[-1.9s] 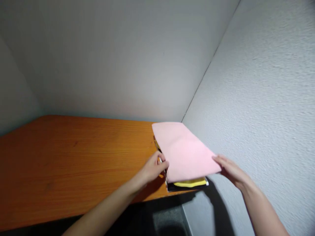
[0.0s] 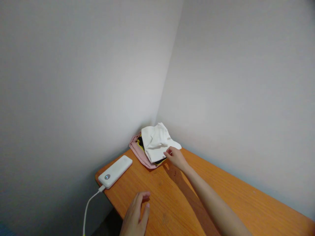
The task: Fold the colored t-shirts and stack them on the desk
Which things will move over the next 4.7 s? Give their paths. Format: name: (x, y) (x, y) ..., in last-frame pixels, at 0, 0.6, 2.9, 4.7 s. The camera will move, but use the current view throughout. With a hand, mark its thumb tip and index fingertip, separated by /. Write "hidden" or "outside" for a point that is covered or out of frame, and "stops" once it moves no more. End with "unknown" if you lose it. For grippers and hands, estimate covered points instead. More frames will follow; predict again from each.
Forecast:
white t-shirt: (157, 141) hidden (180, 142) (180, 142)
black t-shirt with round white logo: hidden (159, 155) (159, 155) outside
left hand: (148, 202)/(149, 196) (150, 210)/(154, 202) (180, 210)/(178, 201) (230, 145)/(220, 140)

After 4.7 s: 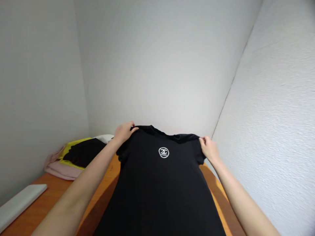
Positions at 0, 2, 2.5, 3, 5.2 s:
black t-shirt with round white logo: (162, 187) (168, 205) (168, 205) (168, 205) (166, 215)
left hand: (136, 130)/(133, 128) (158, 217)/(150, 195) (149, 214)/(141, 194) (152, 214)/(148, 193) unknown

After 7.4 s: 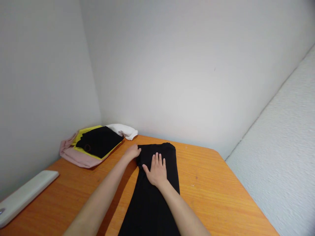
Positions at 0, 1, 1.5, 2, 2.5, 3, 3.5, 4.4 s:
black t-shirt with round white logo: (155, 193) (161, 192) (158, 216) (158, 193) (157, 196) (153, 227) (162, 204) (162, 204)
left hand: (142, 150)/(139, 148) (162, 160)/(162, 152) (165, 161)/(167, 153) (176, 162)/(179, 155) (178, 162)/(181, 156) (132, 203)/(138, 192) outside outside
right hand: (145, 164)/(155, 155) (123, 206)/(139, 178) outside outside/(150, 219) outside/(149, 221) outside unknown

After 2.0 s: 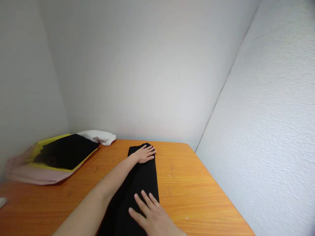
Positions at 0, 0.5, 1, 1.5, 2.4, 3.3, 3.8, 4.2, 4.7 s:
black t-shirt with round white logo: (138, 190) (137, 192) (132, 219) (141, 196) stops
left hand: (154, 158)/(156, 153) (156, 159)/(159, 152) (110, 203)/(117, 192) outside/(160, 223) outside/(170, 234) outside/(172, 235) outside/(172, 235) outside/(171, 235) outside
right hand: outside/(129, 212) outside/(128, 214) outside/(145, 232) outside unknown

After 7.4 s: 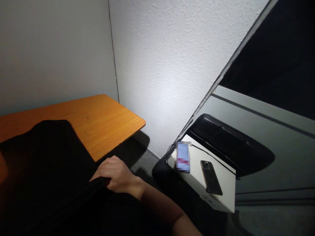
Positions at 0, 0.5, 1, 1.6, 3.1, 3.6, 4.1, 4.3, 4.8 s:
black t-shirt with round white logo: (49, 174) (56, 155) outside outside outside stops
black WE11DONE heart t-shirt: hidden hidden hidden hidden hidden hidden (7, 186) outside outside
right hand: (94, 182)/(91, 181) (83, 177)/(88, 175) (58, 137)/(61, 146) (45, 153)/(52, 138) unknown

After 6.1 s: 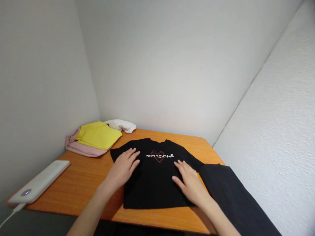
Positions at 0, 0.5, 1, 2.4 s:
black WE11DONE heart t-shirt: (157, 174) (158, 174) (158, 181) (139, 181)
left hand: (138, 162)/(140, 154) (184, 214)/(185, 189) (198, 226)/(194, 224) (110, 171)/(109, 173)
right hand: (175, 179)/(175, 166) (194, 154)/(193, 152) (195, 153)/(200, 154) (132, 151)/(134, 146)

